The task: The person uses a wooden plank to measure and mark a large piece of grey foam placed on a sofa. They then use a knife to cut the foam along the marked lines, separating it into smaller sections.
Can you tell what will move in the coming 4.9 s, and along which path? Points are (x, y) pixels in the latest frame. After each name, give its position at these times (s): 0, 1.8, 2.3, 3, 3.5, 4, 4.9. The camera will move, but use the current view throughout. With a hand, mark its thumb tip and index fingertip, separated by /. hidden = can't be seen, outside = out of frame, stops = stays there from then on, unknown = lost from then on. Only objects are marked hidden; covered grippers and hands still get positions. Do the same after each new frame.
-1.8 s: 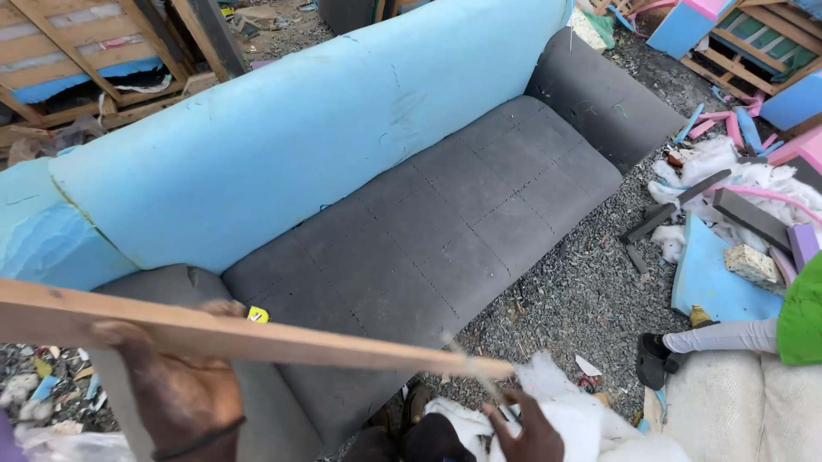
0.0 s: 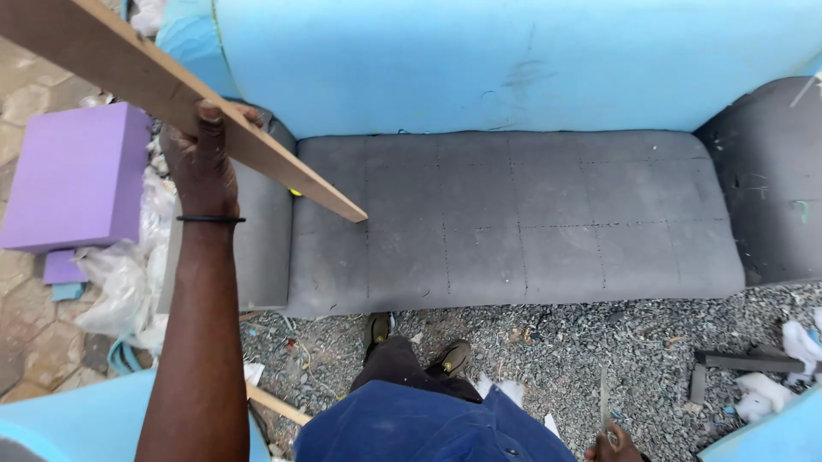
long wooden plank: (199, 113) (291, 145) (287, 147) (281, 149) (279, 150) (272, 152) (243, 138)
knife with long metal blade: (605, 413) (597, 438) (595, 433) (594, 437) (595, 436) (593, 434) (585, 435)
left hand: (208, 98)/(252, 118) (247, 110)/(268, 95) unknown
right hand: (598, 428)/(607, 425) (595, 453)/(595, 438) (593, 449)/(595, 434) (589, 447)/(593, 433) (588, 447)/(589, 436) (587, 445)/(590, 434) (573, 443)/(582, 434)

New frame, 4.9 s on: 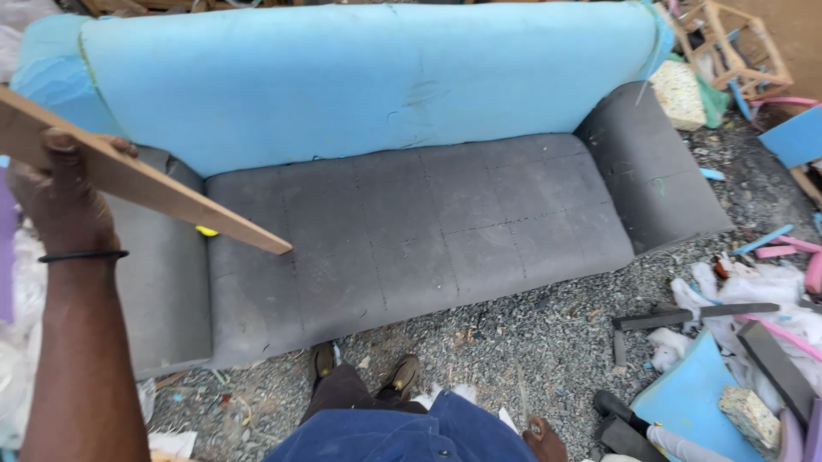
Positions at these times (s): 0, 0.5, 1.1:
long wooden plank: (116, 171) (80, 160) (166, 147)
knife with long metal blade: (529, 413) (527, 411) (517, 369)
left hand: (58, 129)/(103, 151) (47, 132)/(81, 153) (169, 128)/(175, 134)
right hand: (520, 424)/(527, 414) (516, 422)/(522, 409) (518, 385)/(520, 374)

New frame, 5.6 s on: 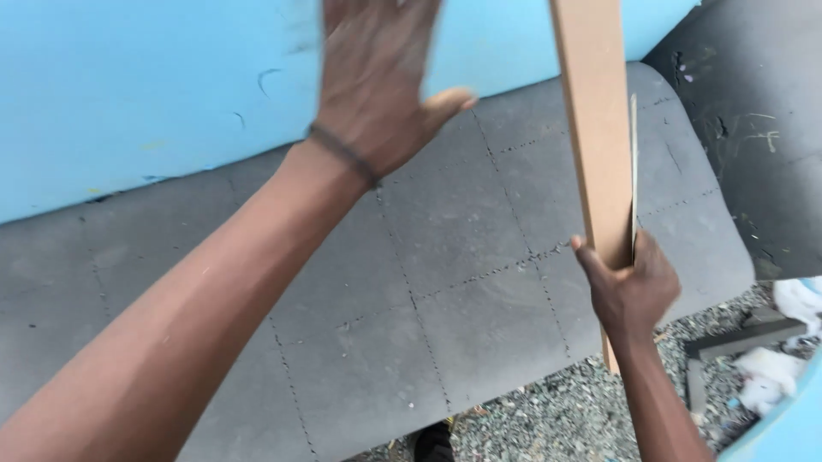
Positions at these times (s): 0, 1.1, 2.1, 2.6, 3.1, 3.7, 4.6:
long wooden plank: (597, 148) (614, 164) stops
knife with long metal blade: (633, 199) (511, 235) (361, 148) (371, 148) stops
right hand: (575, 241)/(613, 252) (511, 270)/(508, 271) (368, 175)/(365, 162) (370, 162)/(371, 159) (361, 149)/(364, 141) (363, 146)/(375, 143) (369, 148)/(364, 142)

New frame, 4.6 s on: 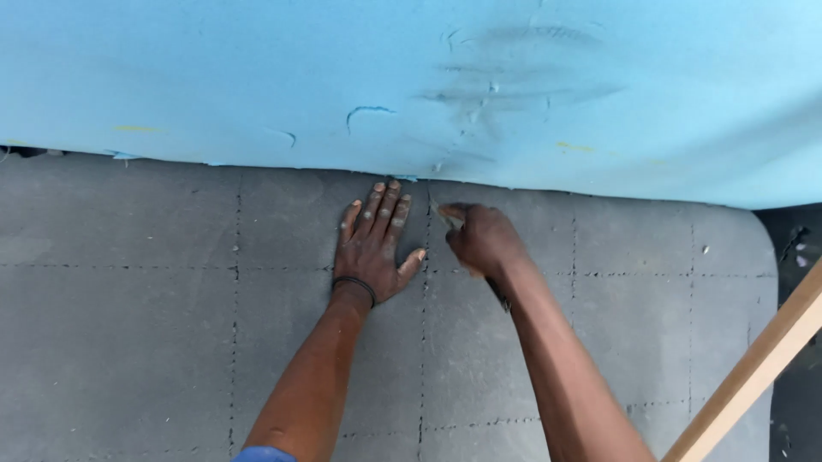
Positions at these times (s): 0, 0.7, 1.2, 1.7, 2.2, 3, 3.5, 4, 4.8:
knife with long metal blade: (460, 234) (447, 234) (451, 237) (445, 223) (444, 211) (453, 189) (455, 194) (456, 211) (457, 207)
left hand: (429, 253)/(412, 200) (428, 210)/(416, 185) (428, 205)/(418, 185) (425, 211)/(420, 183) (442, 206)/(422, 188) (444, 199)/(429, 172) (445, 206)/(427, 174) (453, 209)/(440, 176) (447, 207)/(424, 182)
right hand: (454, 238)/(445, 217) (442, 236)/(447, 222) (451, 262)/(450, 247) (451, 248)/(442, 218) (467, 227)/(448, 223) (467, 194)/(461, 189) (454, 199)/(450, 188) (446, 209)/(453, 210) (446, 202)/(448, 206)

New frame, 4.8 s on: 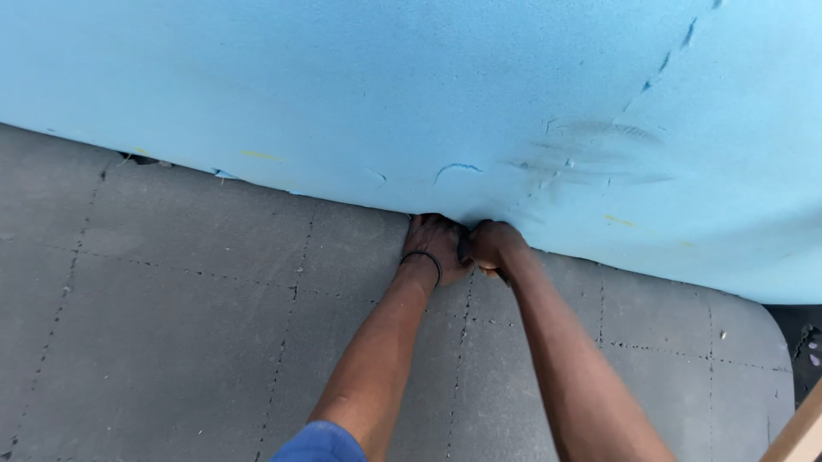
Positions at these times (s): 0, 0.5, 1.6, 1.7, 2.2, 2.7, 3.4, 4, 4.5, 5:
knife with long metal blade: (480, 254) (476, 245) (479, 284) (483, 296) (475, 315) (473, 331) (466, 365) (464, 384) (463, 392) (461, 406)
left hand: (481, 251)/(457, 228) (423, 340)/(409, 282) (418, 338)/(405, 278) (419, 338)/(405, 278) (410, 403)/(382, 342) (403, 449)/(369, 385) stops
right hand: (472, 248)/(470, 253) (476, 250)/(477, 259) (475, 291)/(474, 270) (475, 305)/(475, 282) (476, 339)/(475, 310) (471, 355)/(472, 325) (463, 383)/(463, 353) (470, 415)/(469, 382) (469, 415)/(465, 388) (460, 425)/(458, 392)

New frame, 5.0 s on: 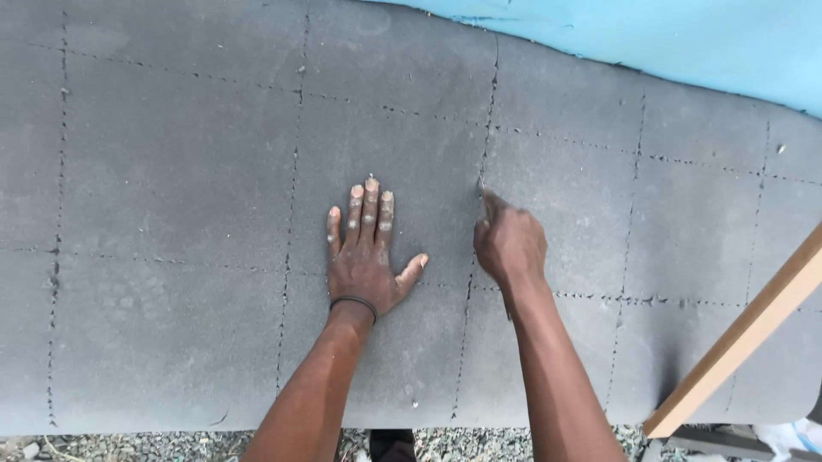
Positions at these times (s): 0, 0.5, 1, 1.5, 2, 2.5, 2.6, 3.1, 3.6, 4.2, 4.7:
knife with long metal blade: (488, 210) (480, 208) (482, 223) (476, 247) (472, 270) (471, 297) (471, 302) (467, 318) (465, 330) (461, 325) (459, 341)
right hand: (488, 225)/(486, 201) (490, 229)/(485, 208) (489, 243)/(484, 220) (478, 275)/(477, 252) (475, 300)/(473, 277) (474, 321)/(472, 296) (475, 347)/(475, 306) (472, 357)/(472, 324) (470, 368)/(469, 333) (462, 362)/(462, 323) (463, 379)/(459, 346)

